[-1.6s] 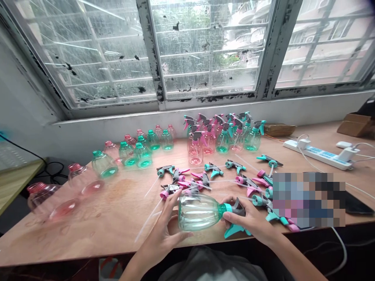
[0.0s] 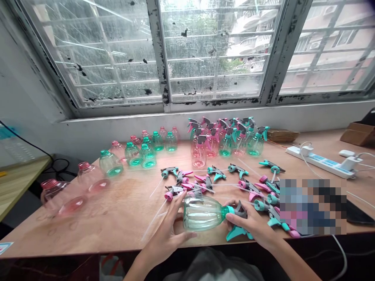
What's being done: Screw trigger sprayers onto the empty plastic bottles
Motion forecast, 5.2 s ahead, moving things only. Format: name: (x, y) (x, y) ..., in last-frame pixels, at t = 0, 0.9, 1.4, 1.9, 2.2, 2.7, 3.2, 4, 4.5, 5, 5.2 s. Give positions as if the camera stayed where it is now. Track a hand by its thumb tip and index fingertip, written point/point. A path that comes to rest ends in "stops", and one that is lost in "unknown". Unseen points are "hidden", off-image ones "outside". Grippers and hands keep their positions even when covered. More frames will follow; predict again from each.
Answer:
left hand: (194, 234)/(187, 193) (195, 233)/(186, 193) (195, 233)/(185, 192) (195, 234)/(187, 192) (196, 234)/(187, 193) (193, 230)/(179, 189) (196, 230)/(183, 192) (196, 232)/(187, 194) (197, 234)/(185, 192) stops

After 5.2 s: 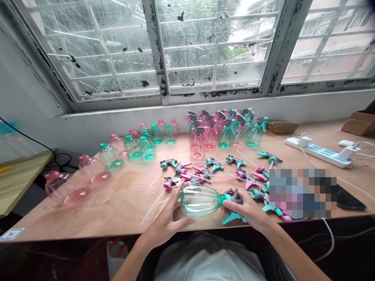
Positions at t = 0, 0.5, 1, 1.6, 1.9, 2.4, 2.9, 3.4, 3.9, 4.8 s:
left hand: (193, 217)/(183, 180) (193, 219)/(181, 181) (192, 223)/(180, 181) (191, 225)/(182, 184) (188, 217)/(178, 180) (190, 220)/(181, 181) stops

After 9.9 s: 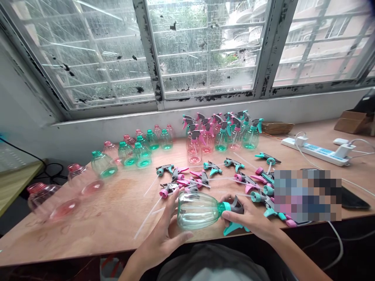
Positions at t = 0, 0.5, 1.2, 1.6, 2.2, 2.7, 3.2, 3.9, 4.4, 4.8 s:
left hand: (189, 232)/(179, 190) (188, 228)/(180, 190) (190, 229)/(178, 188) (189, 230)/(180, 189) (189, 230)/(176, 187) (190, 233)/(179, 188) (191, 234)/(179, 188) (187, 230)/(182, 192) (189, 232)/(180, 191) (192, 243)/(180, 191)

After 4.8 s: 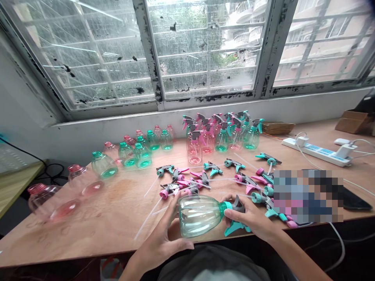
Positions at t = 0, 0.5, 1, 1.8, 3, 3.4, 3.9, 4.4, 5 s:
left hand: (193, 244)/(180, 192) (187, 231)/(179, 191) (187, 225)/(181, 192) (190, 231)/(182, 192) (189, 228)/(182, 192) (190, 230)/(180, 191) (191, 236)/(180, 191) (189, 231)/(177, 189) (185, 226)/(179, 190)

